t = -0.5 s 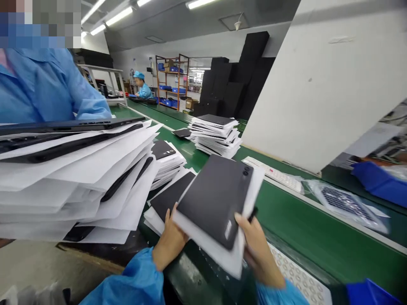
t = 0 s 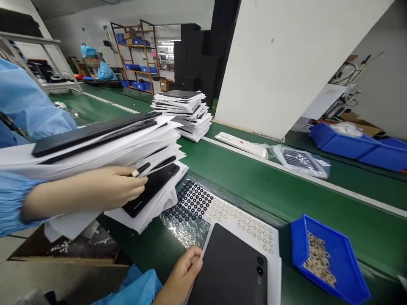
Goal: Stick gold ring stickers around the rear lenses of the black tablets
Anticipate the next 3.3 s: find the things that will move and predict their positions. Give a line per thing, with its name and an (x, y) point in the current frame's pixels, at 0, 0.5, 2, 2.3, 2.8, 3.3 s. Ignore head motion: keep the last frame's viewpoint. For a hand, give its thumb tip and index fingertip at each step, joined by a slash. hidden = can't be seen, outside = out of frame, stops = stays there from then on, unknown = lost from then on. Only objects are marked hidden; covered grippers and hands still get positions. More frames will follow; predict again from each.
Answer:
black tweezers: (246, 221) (296, 263) (286, 264) stops
left hand: (201, 256)/(203, 264) (229, 250)/(235, 241) (245, 252)/(246, 253) (245, 252)/(245, 252) (244, 251)/(245, 252) (244, 260)/(253, 251)

